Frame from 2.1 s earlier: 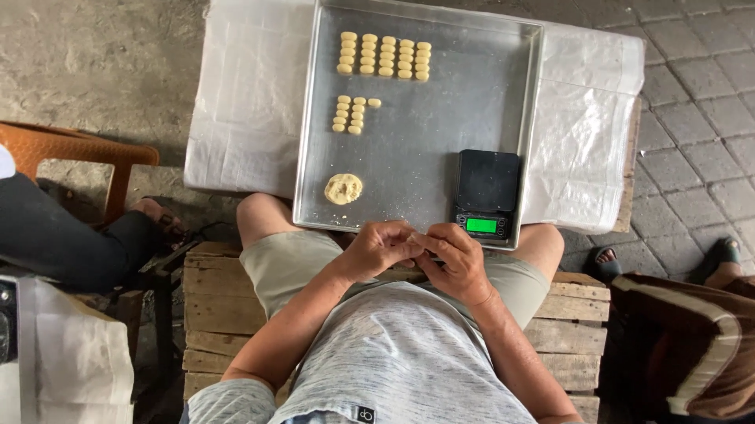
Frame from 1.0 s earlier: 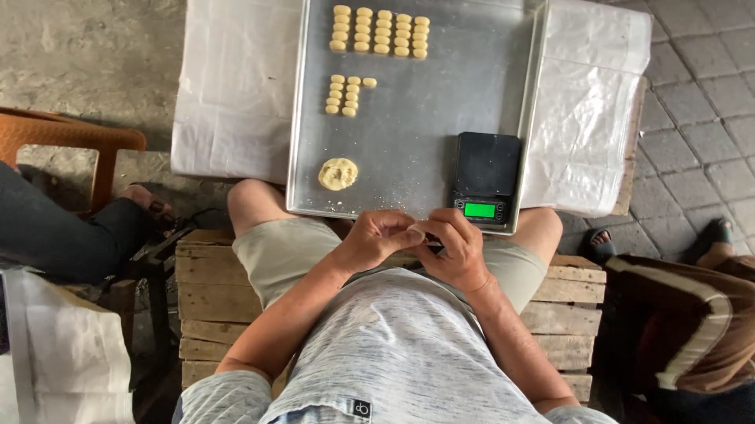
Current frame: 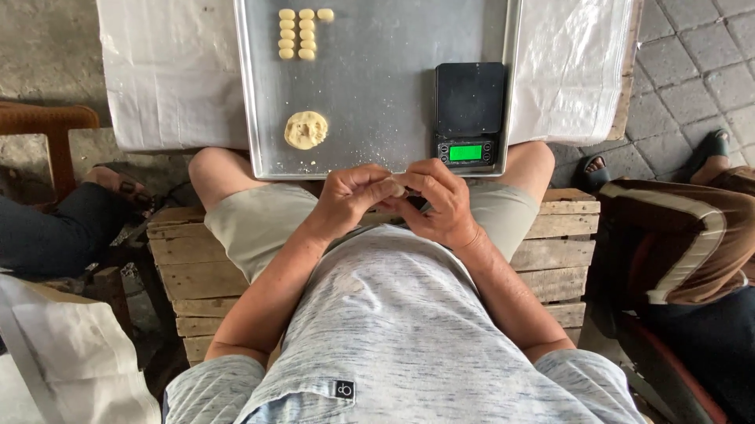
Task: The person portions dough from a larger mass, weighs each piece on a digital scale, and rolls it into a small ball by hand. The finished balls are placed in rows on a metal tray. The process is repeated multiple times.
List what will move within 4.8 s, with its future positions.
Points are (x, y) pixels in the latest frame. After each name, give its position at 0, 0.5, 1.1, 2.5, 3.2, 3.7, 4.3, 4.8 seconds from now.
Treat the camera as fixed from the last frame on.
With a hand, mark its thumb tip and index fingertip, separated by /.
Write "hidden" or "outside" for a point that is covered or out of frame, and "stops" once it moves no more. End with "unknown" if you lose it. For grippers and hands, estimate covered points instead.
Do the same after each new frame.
left hand: (394, 182)/(399, 189) (387, 194)/(397, 188) (395, 195)/(398, 193) (404, 192)/(399, 194) (399, 201)/(393, 199) (404, 202)/(401, 202) (401, 204)/(401, 194) (399, 198)/(400, 206)
right hand: (391, 188)/(396, 178) (389, 195)/(391, 178) (388, 200)/(387, 185) (384, 196)/(388, 182) (390, 200)/(392, 186) (385, 202)/(385, 186) (384, 198)/(383, 189) (389, 208)/(388, 196)

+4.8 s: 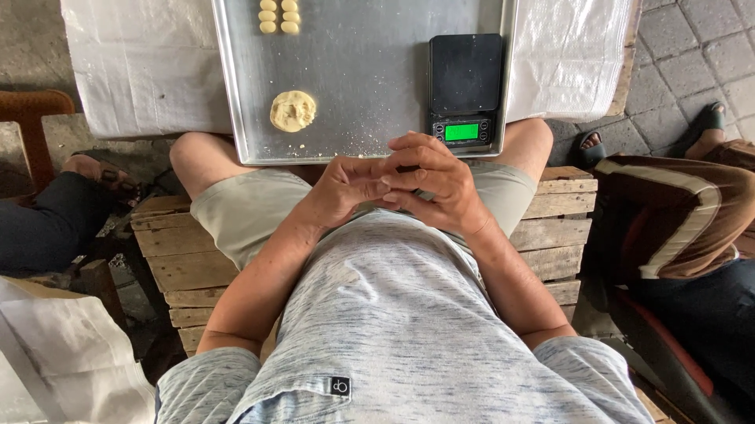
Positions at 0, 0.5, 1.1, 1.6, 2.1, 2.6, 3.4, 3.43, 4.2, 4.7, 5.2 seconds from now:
left hand: (393, 183)/(394, 191) (388, 178)/(388, 180) (394, 191)/(392, 185) (399, 196)/(394, 185) (402, 196)/(387, 189) (395, 195)/(387, 186) (401, 196)/(387, 193) (399, 196)/(385, 191) (397, 188)/(388, 195) (393, 195)/(384, 187) (399, 195)/(385, 185)

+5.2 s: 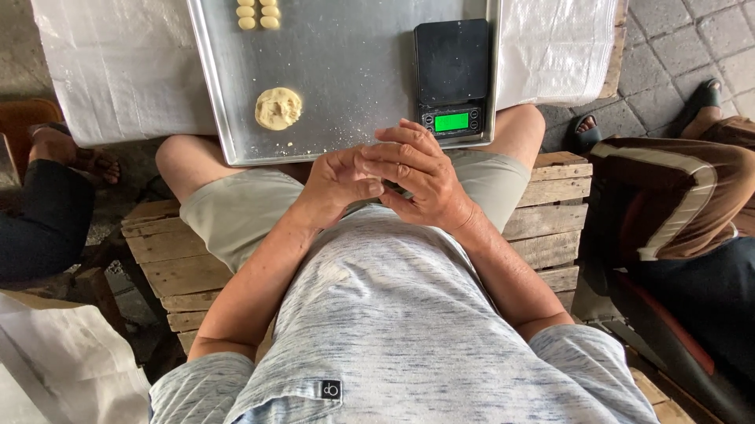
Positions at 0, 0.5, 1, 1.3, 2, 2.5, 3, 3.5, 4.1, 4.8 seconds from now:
left hand: (387, 191)/(373, 182) (388, 190)/(385, 180) (392, 200)/(393, 185) (391, 202)/(394, 186) (391, 203)/(388, 193) (393, 201)/(395, 187) (389, 199)/(387, 188) (389, 195)/(386, 184) (390, 196)/(390, 182) (388, 194)/(390, 176)
right hand: (369, 187)/(362, 166) (369, 184)/(370, 167) (369, 190)/(363, 179) (365, 192)/(361, 180) (368, 198)/(370, 183) (368, 191)/(359, 175) (367, 191)/(366, 178) stops

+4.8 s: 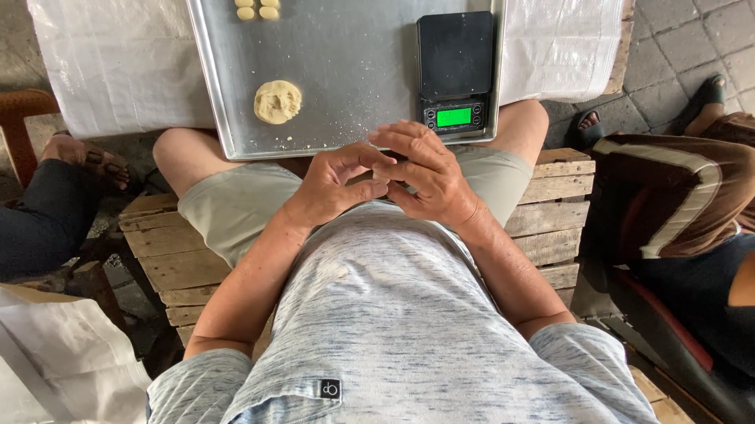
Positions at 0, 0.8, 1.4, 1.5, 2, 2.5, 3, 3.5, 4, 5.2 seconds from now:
left hand: (388, 190)/(391, 172) (387, 190)/(393, 177) (390, 195)/(391, 179) (388, 195)/(388, 180) (392, 203)/(392, 187) (391, 202)/(389, 184) (392, 194)/(393, 177) (388, 191)/(392, 175) (387, 195)/(383, 184) (385, 191)/(391, 176)

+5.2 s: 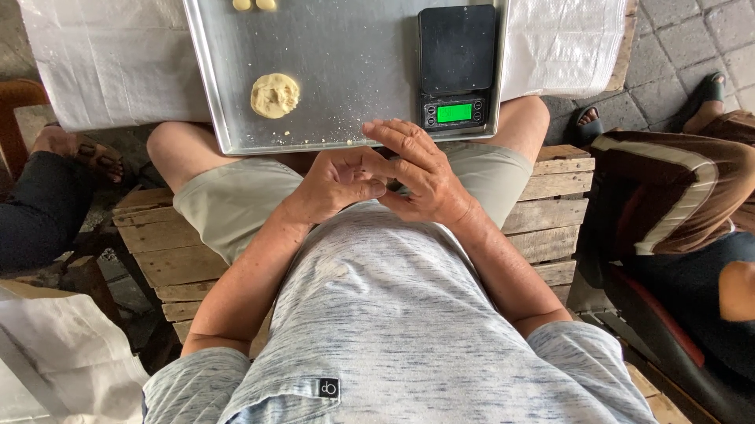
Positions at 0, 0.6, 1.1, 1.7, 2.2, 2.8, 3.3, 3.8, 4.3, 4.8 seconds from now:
left hand: (386, 189)/(392, 174) (307, 109)/(346, 77) (253, 200)/(321, 58) (312, 184)/(395, 102) (320, 282)/(280, 183) (214, 103)/(326, 28) (331, 140)/(411, 121) (238, 97)/outside (328, 219)/(311, 90) (271, 104)/(370, 58)
right hand: (363, 182)/(363, 167) (367, 163)/(362, 139) (355, 221)/(345, 102) (355, 241)/(319, 108) (344, 235)/(315, 126) (328, 269)/(297, 160) (373, 217)/(381, 108) (342, 248)/(309, 119) (299, 264)/(273, 155) (330, 227)/(324, 115)

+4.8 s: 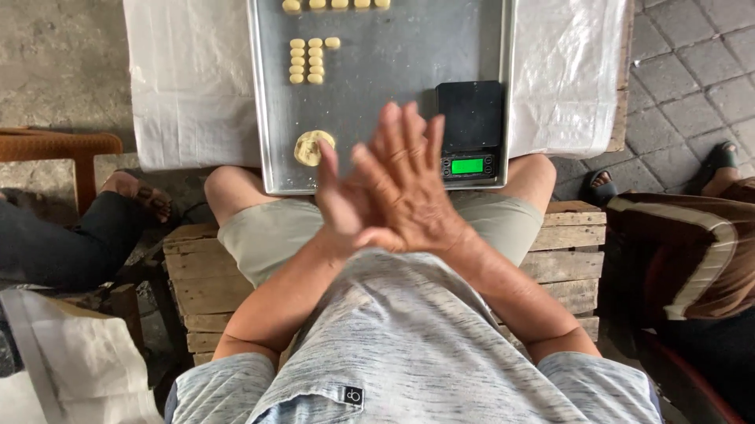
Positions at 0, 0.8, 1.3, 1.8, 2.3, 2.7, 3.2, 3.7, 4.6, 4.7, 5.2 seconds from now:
left hand: (319, 143)/(396, 111) (339, 144)/(409, 125) (334, 142)/(418, 122) (325, 129)/(399, 105) (351, 152)/(417, 147) (328, 139)/(400, 121) (340, 132)/(397, 92) (330, 143)/(397, 122) (356, 168)/(391, 113) (341, 169)/(392, 113) (367, 215)/(398, 120)
right hand: (357, 241)/(360, 149) (350, 261)/(340, 169) (363, 245)/(361, 161) (338, 263)/(326, 182) (368, 223)/(365, 140) (370, 218)/(372, 142) (357, 232)/(358, 142) (375, 210)/(385, 125) (378, 216)/(382, 125) (416, 187)/(428, 98) (442, 200)/(428, 112)

